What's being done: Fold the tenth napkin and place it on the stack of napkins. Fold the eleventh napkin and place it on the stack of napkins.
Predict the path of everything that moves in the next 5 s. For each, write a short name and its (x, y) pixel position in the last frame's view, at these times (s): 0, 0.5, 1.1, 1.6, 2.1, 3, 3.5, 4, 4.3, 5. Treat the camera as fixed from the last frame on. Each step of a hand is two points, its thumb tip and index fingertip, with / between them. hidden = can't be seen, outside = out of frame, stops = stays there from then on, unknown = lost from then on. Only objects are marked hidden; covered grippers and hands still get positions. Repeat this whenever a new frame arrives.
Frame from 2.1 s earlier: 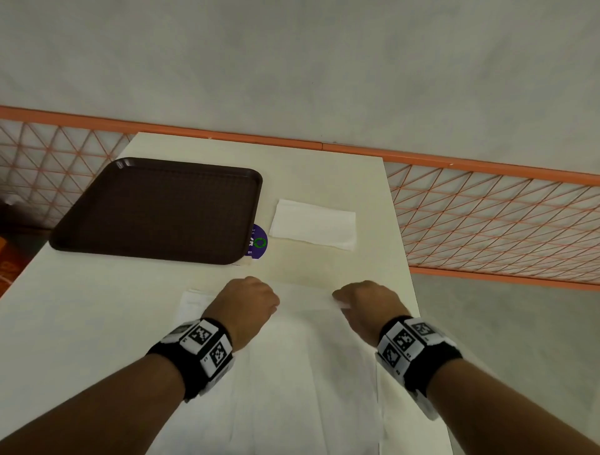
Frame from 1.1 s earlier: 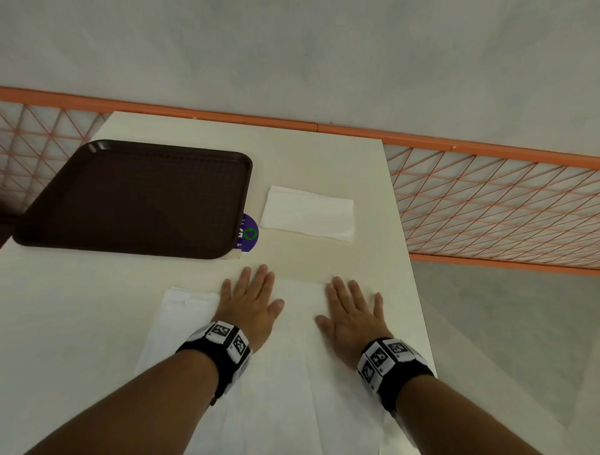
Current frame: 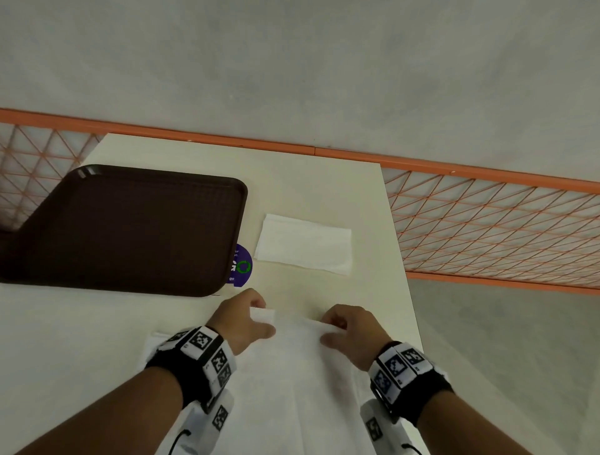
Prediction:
white paper napkin: (298, 345) (301, 295) (308, 246) (310, 244) (305, 245) stops
white paper napkin: hidden (296, 390) (296, 390) (296, 390) (296, 390) (296, 390) (304, 392) (305, 381) (307, 357) (304, 380)
left hand: (274, 329)/(266, 308) (282, 278)/(279, 273) (276, 223)/(271, 223) (298, 245)/(269, 208) (283, 266)/(286, 217) (299, 385)/(288, 359) (295, 388)/(285, 353) (294, 357)/(292, 355) (263, 369)/(262, 370) (261, 346)/(264, 360)
right hand: (323, 339)/(322, 328) (333, 284)/(339, 282) (345, 232)/(349, 242) (333, 234)/(354, 238) (315, 273)/(329, 227) (323, 371)/(320, 344) (330, 394)/(349, 357) (339, 380)/(348, 355) (334, 318)/(329, 319) (331, 442)/(326, 449)

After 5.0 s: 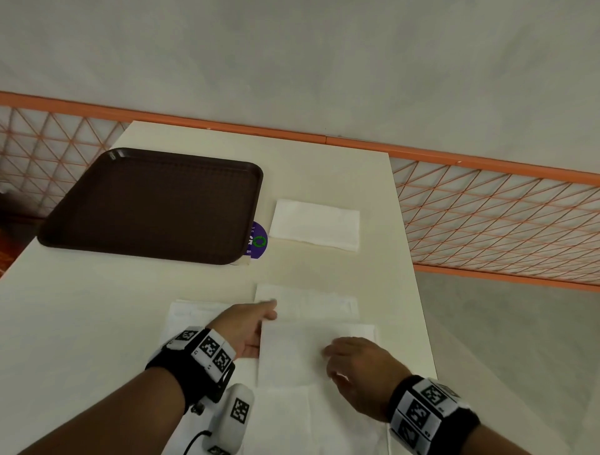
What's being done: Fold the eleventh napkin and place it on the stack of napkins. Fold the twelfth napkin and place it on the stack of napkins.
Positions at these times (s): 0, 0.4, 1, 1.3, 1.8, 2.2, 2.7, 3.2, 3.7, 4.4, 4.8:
white paper napkin: (311, 355) (306, 348) (312, 341) (312, 341) (319, 337) (322, 341) (317, 313) (316, 232) (317, 230) (316, 224) (316, 224)
left hand: (277, 304)/(279, 319) (290, 312)/(284, 311) (305, 332)/(307, 313) (293, 339)/(279, 326) (314, 334)/(310, 315) (311, 336)/(310, 311) (280, 292)/(279, 297) (281, 208)/(278, 218) (281, 206)/(276, 210) (313, 282)/(307, 278) (311, 327)/(304, 300)
right hand: (339, 386)/(334, 391) (324, 351)/(320, 330) (324, 345)/(324, 308) (336, 350)/(341, 313) (344, 347)/(341, 330) (336, 336)/(338, 313) (360, 298)/(361, 301) (356, 219)/(360, 224) (352, 212)/(361, 214) (347, 276)/(351, 274) (350, 330)/(356, 320)

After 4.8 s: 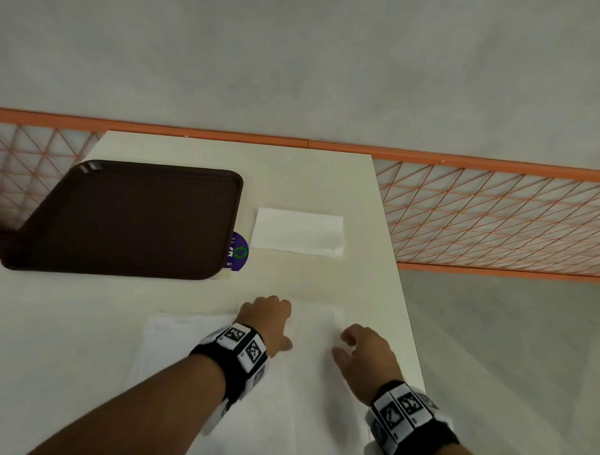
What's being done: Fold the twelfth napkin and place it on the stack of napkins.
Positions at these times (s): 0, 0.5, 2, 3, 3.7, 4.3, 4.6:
white paper napkin: (300, 371) (291, 370) (294, 322) (293, 341) (294, 345) stops
left hand: (294, 341)/(287, 313) (290, 325)/(287, 319) (239, 328)/(248, 318) (250, 311)/(254, 298) (272, 359)/(273, 340) (284, 349)/(281, 324) (291, 343)/(286, 310)
right hand: (333, 342)/(340, 331) (335, 356)/(347, 340) (336, 330)/(334, 324) (332, 309)/(332, 307) (307, 344)/(303, 319) (317, 373)/(325, 350) (313, 362)/(324, 347)

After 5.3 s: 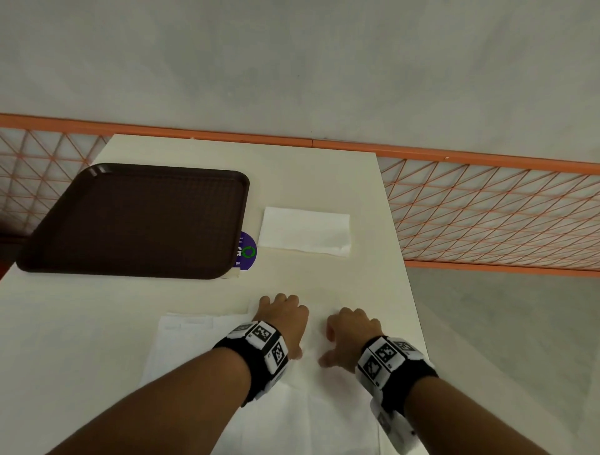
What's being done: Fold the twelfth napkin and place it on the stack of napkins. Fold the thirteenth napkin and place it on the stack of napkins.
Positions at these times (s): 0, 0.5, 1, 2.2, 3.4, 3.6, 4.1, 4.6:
white paper napkin: (312, 347) (317, 310) (308, 232) stops
white paper napkin: hidden (304, 366) (304, 366) (304, 366) (309, 345) (311, 337) (308, 353) (307, 345)
left hand: (302, 348)/(298, 318) (290, 296)/(283, 294) (272, 217)/(265, 227) (298, 277)/(292, 270) (277, 317)/(273, 325) (272, 327)/(271, 334) (278, 312)/(277, 322) (291, 331)/(283, 321)
right hand: (317, 358)/(327, 338) (341, 291)/(343, 291) (343, 228)/(346, 231) (336, 277)/(339, 276) (341, 312)/(339, 309) (335, 291)/(330, 293) (326, 374)/(322, 365) (316, 325)/(313, 302)

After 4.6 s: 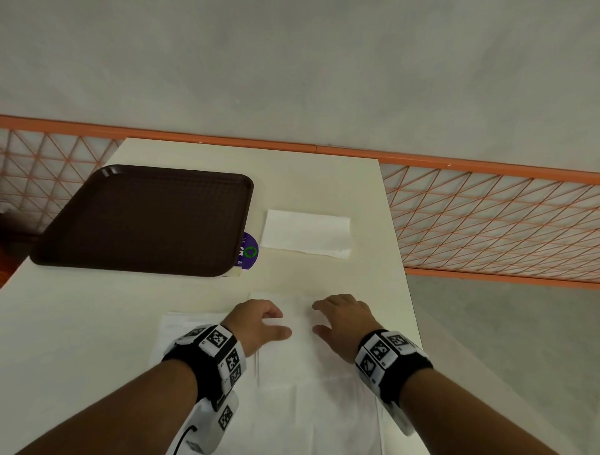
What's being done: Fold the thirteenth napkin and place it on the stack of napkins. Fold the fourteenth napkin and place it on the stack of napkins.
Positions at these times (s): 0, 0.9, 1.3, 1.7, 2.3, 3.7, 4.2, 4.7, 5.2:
white paper napkin: (306, 345) (309, 339) (310, 334) (311, 333) (314, 338) (308, 235) stops
white paper napkin: hidden hidden hidden hidden (301, 380) (301, 380) (301, 380) (301, 380) (297, 364)
left hand: (289, 328)/(281, 319) (303, 327)/(301, 300) (288, 325)/(276, 317) (297, 326)/(289, 313) (296, 313)/(296, 306) (275, 211)/(262, 217) (277, 216)/(261, 225) (316, 305)/(311, 283) (305, 297)/(301, 296)
right hand: (314, 323)/(312, 301) (322, 326)/(321, 299) (335, 326)/(341, 300) (341, 336)/(339, 324) (330, 318)/(335, 309) (340, 223)/(353, 227) (340, 225)/(352, 235) (344, 281)/(351, 282) (349, 337)/(357, 343)

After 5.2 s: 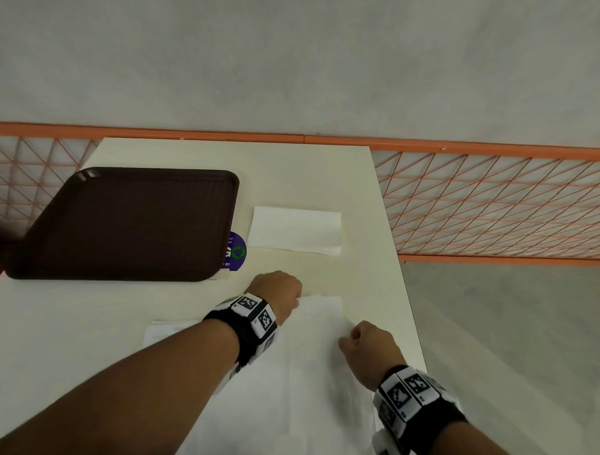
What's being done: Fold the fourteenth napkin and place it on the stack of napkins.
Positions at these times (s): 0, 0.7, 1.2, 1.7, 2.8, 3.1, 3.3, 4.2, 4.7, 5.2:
white paper napkin: (295, 361) (296, 332) (291, 328) (292, 308) (298, 287) (302, 307) (302, 326) (301, 317) (308, 320) (307, 320)
left hand: (295, 298)/(292, 296) (243, 303)/(243, 298) (229, 309)/(224, 290) (225, 284)/(224, 262) (245, 275)/(245, 271) (250, 273)/(249, 273) (253, 292)/(251, 295) (275, 298)/(268, 274) (271, 309)/(269, 283) (276, 302)/(269, 287)
right hand: (343, 337)/(351, 342) (338, 321)/(338, 325) (327, 316)/(332, 301) (335, 287)/(340, 274) (329, 277)/(330, 279) (334, 276)/(335, 284) (327, 295)/(328, 301) (310, 313)/(310, 284) (333, 310)/(337, 283) (313, 305)/(325, 287)

